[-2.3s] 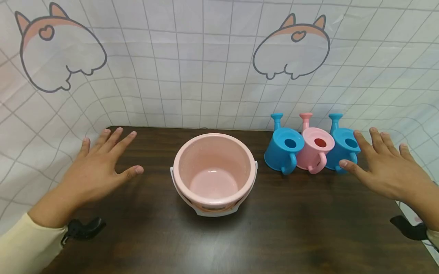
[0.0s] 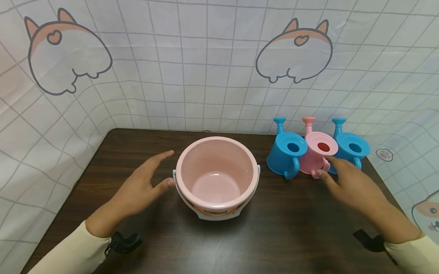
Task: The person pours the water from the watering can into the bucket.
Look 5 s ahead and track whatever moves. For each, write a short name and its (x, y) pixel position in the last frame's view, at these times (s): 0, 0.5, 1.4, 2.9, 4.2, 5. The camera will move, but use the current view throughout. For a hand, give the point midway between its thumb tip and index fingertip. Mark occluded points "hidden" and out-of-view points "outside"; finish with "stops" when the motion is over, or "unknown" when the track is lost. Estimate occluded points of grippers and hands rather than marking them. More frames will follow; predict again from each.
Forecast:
left hand: (176, 165) (185, 168) (188, 168) unknown
right hand: (314, 164) (311, 164) (304, 168) (291, 168) (290, 168) (300, 165)

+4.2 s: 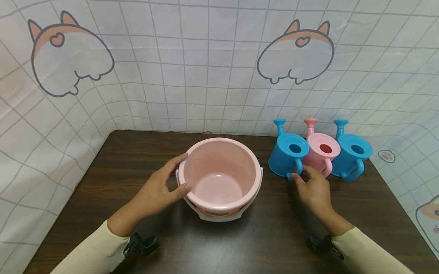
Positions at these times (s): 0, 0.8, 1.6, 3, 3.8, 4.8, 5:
blue watering can: (288, 155) (289, 156) (289, 154) (297, 146) (295, 151) (287, 159) (285, 161)
right hand: (292, 169) (302, 166) (308, 162) (324, 149) (325, 150) (319, 157) (318, 157)

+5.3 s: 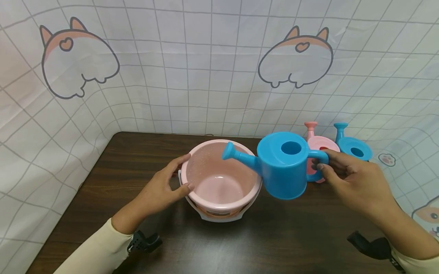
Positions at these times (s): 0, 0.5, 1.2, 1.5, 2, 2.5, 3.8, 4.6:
blue watering can: (283, 165) (281, 164) (280, 163) (279, 162) (278, 162) (278, 162) (274, 161) (274, 161)
right hand: (314, 159) (312, 155) (308, 150) (307, 149) (306, 148) (305, 146) (299, 145) (300, 146)

